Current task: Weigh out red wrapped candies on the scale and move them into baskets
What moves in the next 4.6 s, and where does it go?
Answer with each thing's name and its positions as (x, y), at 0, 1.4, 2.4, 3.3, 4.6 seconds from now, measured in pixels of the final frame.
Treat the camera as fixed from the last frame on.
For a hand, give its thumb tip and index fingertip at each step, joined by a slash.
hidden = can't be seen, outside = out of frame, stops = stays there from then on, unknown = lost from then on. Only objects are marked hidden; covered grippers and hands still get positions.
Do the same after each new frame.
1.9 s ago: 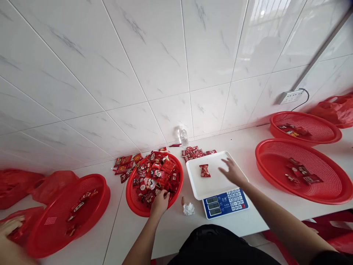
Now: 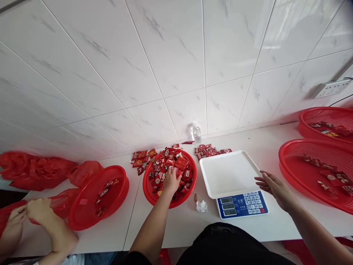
red and yellow candy packets: (177, 169) (220, 176) stops
left hand: (180, 178)/(177, 172) (189, 181)/(183, 170) (185, 186)/(180, 176) (205, 176)/(202, 171) (189, 158)/(191, 159)
right hand: (263, 174)/(259, 172) (248, 185)/(244, 184) (241, 185)/(237, 183) (234, 187)/(231, 185) (201, 203)/(193, 199)

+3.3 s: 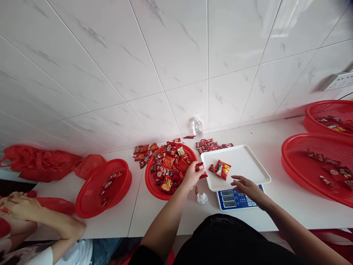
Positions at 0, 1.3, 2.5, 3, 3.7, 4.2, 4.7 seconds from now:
dark red ribbon strip: (200, 169) (198, 167) (150, 144) (197, 199) (198, 205) (180, 216) (143, 170)
left hand: (205, 169)/(203, 164) (190, 150)/(193, 151) (160, 162)/(161, 160) (177, 173)/(178, 172) (204, 221)/(203, 222) (180, 190)/(181, 191) (148, 150)/(149, 152)
right hand: (235, 180)/(231, 178) (202, 195)/(194, 191) (221, 194)/(217, 167) (205, 215)/(202, 221) (202, 198)/(195, 194) (178, 220)/(185, 228) (186, 192)/(183, 188)

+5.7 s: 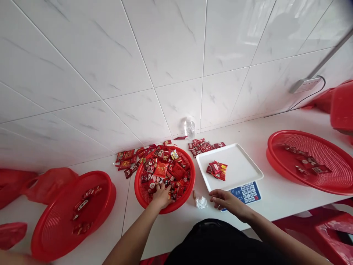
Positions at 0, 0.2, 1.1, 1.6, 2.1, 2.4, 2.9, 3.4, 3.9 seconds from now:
handful of dark red candies: hidden hidden (166, 174) (183, 171) (218, 178) (222, 180) (221, 181) (224, 186) (224, 186)
left hand: (173, 202)/(171, 187) (174, 199)/(174, 186) (174, 171)/(167, 168) (190, 170)/(185, 166) (217, 183)/(215, 171) (223, 187)/(218, 174) (175, 188)/(174, 183) (176, 200)/(168, 182) (172, 185)/(172, 183)
right hand: (212, 198)/(210, 197) (217, 201)/(212, 198) (239, 196)/(231, 194) (241, 196)/(233, 194) (241, 193)/(235, 189) (228, 180)/(224, 168) (225, 187)/(219, 176) (236, 198)/(230, 186) (236, 197)/(229, 188)

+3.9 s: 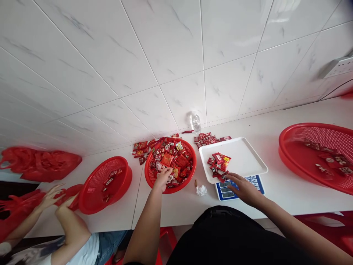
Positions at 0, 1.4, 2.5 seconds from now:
handful of dark red candies: (220, 174) (209, 163) (226, 169)
left hand: (172, 170)/(173, 169) (185, 177)/(186, 174) (185, 176)/(186, 177)
right hand: (228, 185)/(224, 177) (207, 167)/(207, 158) (225, 167)/(224, 163)

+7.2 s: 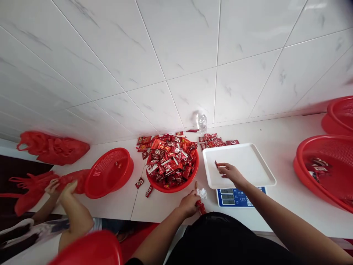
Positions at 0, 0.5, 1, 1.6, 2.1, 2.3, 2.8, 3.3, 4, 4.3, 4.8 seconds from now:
bunch of red and orange candies: (201, 207) (204, 210) (202, 206) (199, 201) (205, 198) (212, 193) (227, 171) (228, 172) stops
left hand: (200, 208)/(202, 206) (206, 214)/(205, 210) unknown
right hand: (218, 166)/(216, 165) (205, 190)/(200, 181) (221, 211)/(218, 208) (207, 201)/(203, 197) (214, 197)/(208, 193) (224, 190)/(217, 186) (238, 175)/(240, 166) (237, 181)/(240, 168) (227, 239)/(211, 235) (230, 244)/(215, 240) (225, 219)/(214, 207)

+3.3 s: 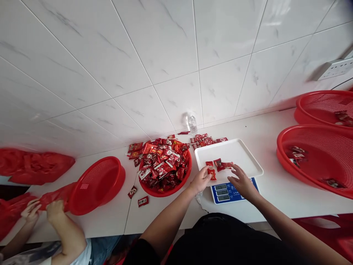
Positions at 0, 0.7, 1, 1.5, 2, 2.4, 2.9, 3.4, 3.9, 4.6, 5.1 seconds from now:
red candy packet: hidden hidden hidden (180, 172) (184, 167) (206, 169) (212, 175) (212, 175) (212, 175) (215, 172) (215, 173)
red candy with pale label: hidden hidden hidden hidden hidden hidden (174, 178) (178, 172) (204, 160) stops
left hand: (212, 175)/(210, 166) (192, 189)/(193, 187) (185, 182)/(187, 178) (182, 175)/(182, 169) (183, 166)/(184, 166) (207, 172)/(208, 165) (177, 178)/(178, 175) (181, 175)/(178, 174) (205, 167)/(204, 159) (172, 202)/(171, 199) (144, 191)/(133, 191)
right hand: (228, 175)/(230, 163) (220, 230)/(205, 229) (223, 234)/(209, 234) (218, 213)/(208, 203) (219, 193)/(214, 189) (229, 169)/(225, 162) (232, 176)/(230, 168) (231, 176)/(228, 170) (230, 176)/(227, 167) (213, 175)/(210, 163) (223, 179)/(222, 166)

